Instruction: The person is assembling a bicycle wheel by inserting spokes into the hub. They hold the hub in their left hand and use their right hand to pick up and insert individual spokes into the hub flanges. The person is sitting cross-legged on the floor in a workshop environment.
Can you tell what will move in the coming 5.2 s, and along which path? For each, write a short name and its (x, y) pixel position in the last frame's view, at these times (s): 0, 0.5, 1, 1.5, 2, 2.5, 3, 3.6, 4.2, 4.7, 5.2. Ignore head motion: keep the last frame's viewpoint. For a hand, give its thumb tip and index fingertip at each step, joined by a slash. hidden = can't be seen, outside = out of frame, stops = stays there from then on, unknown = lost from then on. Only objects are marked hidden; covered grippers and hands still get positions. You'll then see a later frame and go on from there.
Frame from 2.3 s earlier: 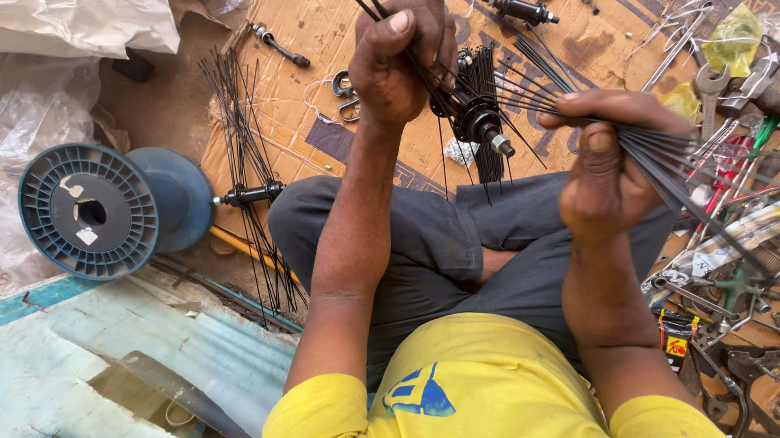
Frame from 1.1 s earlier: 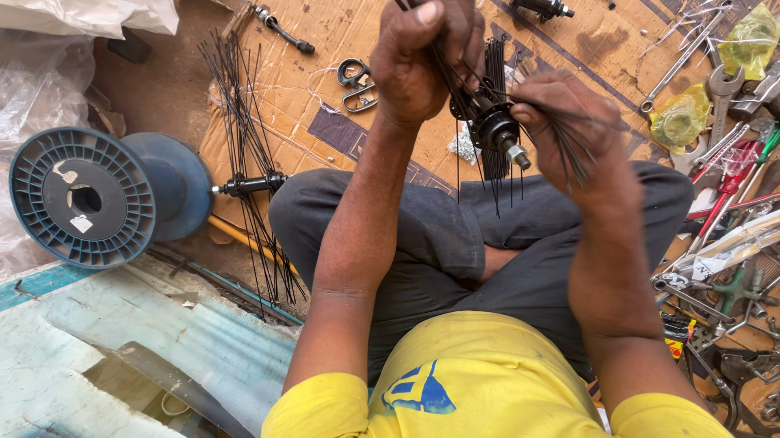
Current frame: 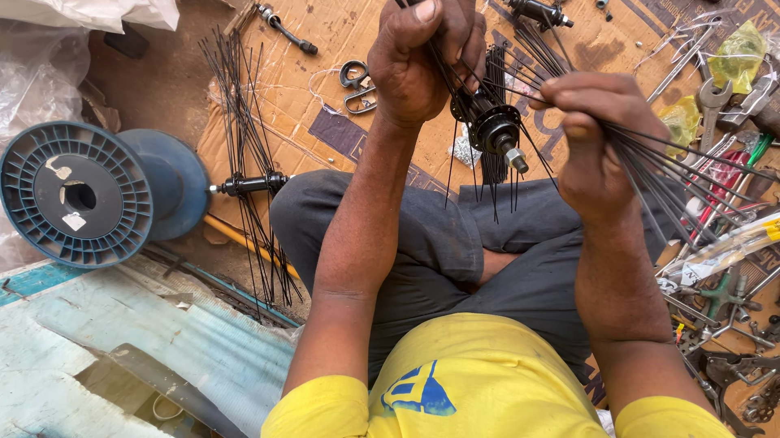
black rear hub with inserted spokes: (490, 124) (449, 60) (477, 84) (473, 87) (474, 87) (473, 86) (484, 87) (486, 98) (489, 103) stops
bunch of black spokes: (609, 131) (674, 91) (647, 115) (649, 111) (649, 99) (583, 99) (634, 76) (651, 80) (658, 80) (673, 87) (656, 72)
left hand: (423, 6)/(439, 51) outside outside outside outside/(439, 2) outside/(437, 3) outside outside outside stops
right hand: (563, 115)/(554, 94) (631, 91)/(614, 72) (604, 125)/(581, 101) (612, 120)/(586, 101) (603, 114)/(576, 102) (540, 105)/(552, 90) (589, 83)/(569, 72) (614, 88)/(587, 74) (630, 89)/(602, 75) (638, 99)/(613, 87) (590, 77)/(582, 74)

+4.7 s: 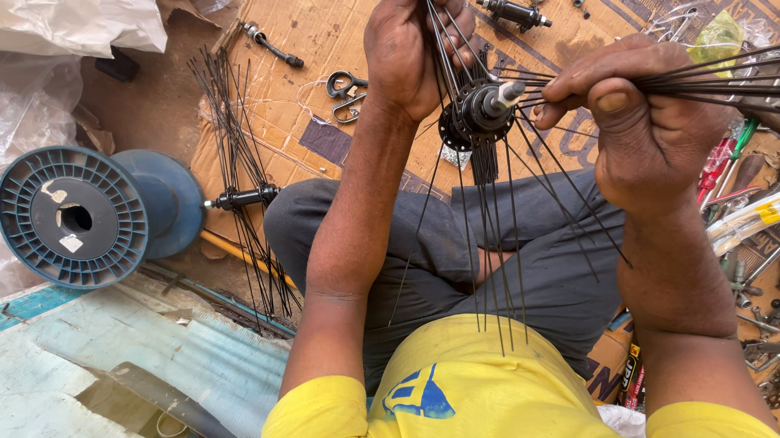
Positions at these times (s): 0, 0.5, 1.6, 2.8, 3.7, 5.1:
black rear hub with inserted spokes: (478, 113) (479, 108) (499, 62) (495, 61) (496, 56) (499, 50)
bunch of black spokes: (646, 85) (630, 71) (664, 113) (627, 86) (667, 136) (623, 143)
left hand: outside/(427, 9) outside/(431, 8) outside/(397, 11) outside/(393, 13) (325, 12)/(387, 24) (319, 15)/(390, 25)
right hand: (612, 98)/(589, 88) (566, 79)/(559, 76) (634, 105)/(598, 96) (559, 66)/(570, 37) (644, 142)/(639, 115) (600, 155)/(591, 117)

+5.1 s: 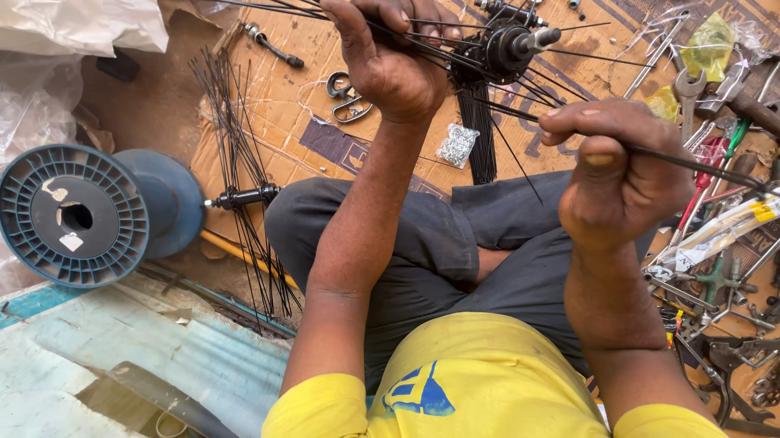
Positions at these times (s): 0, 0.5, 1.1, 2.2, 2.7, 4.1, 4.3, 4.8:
bunch of black spokes: (622, 144) (604, 129) (597, 98) (582, 69) (561, 88) (597, 131) (569, 111) (659, 134)
left hand: (324, 18)/(393, 28) (330, 20)/(398, 31) (335, 19)/(399, 28) (334, 17)/(399, 28) (331, 15)/(394, 27) (343, 14)/(403, 29) (338, 14)/(402, 30) (335, 8)/(396, 27)
right hand: (599, 154)/(590, 119) (561, 128)/(558, 105) (551, 88)/(549, 80) (523, 77)/(523, 78) (513, 98)/(512, 91) (573, 134)/(561, 105) (533, 101)/(532, 94) (620, 139)/(601, 128)

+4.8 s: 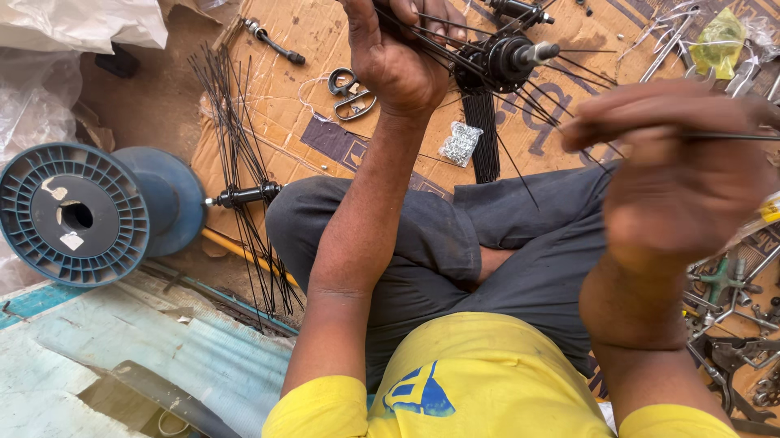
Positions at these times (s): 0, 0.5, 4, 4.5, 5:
black rear hub with inserted spokes: (500, 63) (498, 68) hidden hidden (478, 56)
bunch of black spokes: (670, 133) (666, 93) hidden hidden hidden
bunch of black spokes: hidden hidden (570, 109) (696, 107) (669, 109)
right hand: (630, 138)/(610, 126) (745, 83)/(708, 68) (572, 89)/(563, 93) (748, 126)/(729, 116) (635, 105)/(626, 86)

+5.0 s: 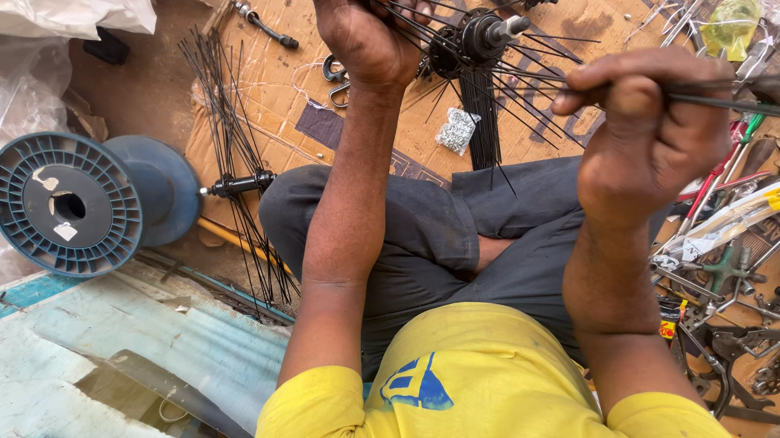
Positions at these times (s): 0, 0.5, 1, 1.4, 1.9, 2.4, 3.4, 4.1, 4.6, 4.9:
black rear hub with inserted spokes: (473, 41) (475, 48) (471, 45) (473, 47) (470, 49) (472, 51) (468, 57) (472, 57) (470, 57) (456, 74)
bunch of black spokes: (664, 95) (556, 40) (621, 35) (595, 28) (583, 26) (600, 26) (690, 61) (647, 38) (582, 8) hidden
left hand: outside/(372, 7) outside/(375, 5) outside/(377, 3) outside/(377, 4) outside/(379, 4) outside/(382, 5) outside/(379, 2) outside/(383, 4) outside/(383, 3) outside
right hand: (629, 92)/(621, 71) (530, 53)/(533, 53) (594, 32)/(573, 46) (600, 21)/(575, 33) (572, 7)/(555, 24) (575, 38)/(567, 26) (618, 67)/(610, 59) (605, 50)/(578, 44) (582, 73)/(585, 31) (692, 53)/(693, 21)

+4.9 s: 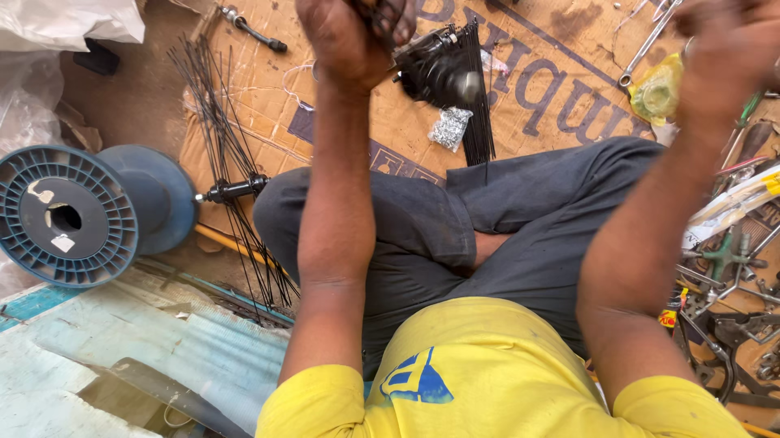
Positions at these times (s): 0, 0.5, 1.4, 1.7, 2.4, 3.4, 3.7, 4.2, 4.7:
black rear hub with inserted spokes: (439, 75) (431, 88) (424, 91) (428, 83) (428, 86) (434, 94) (435, 94) (449, 99) (452, 97)
bunch of black spokes: hidden hidden (501, 92) (538, 75) (569, 71) (586, 148) (540, 127) (603, 153) (541, 149)
left hand: outside/(365, 4) outside/(354, 12) outside/(351, 18) outside/(351, 11) outside/(353, 11) outside/(356, 17) outside/(356, 19) outside/(378, 23) outside/(384, 21)
right hand: (675, 41)/(674, 9) (465, 96)/(480, 94) (490, 78)/(492, 85) (531, 57)/(522, 57) (574, 57)/(568, 60) (554, 156)/(558, 123) (527, 111)/(523, 102) (607, 171)/(603, 126) (497, 114)/(505, 92)

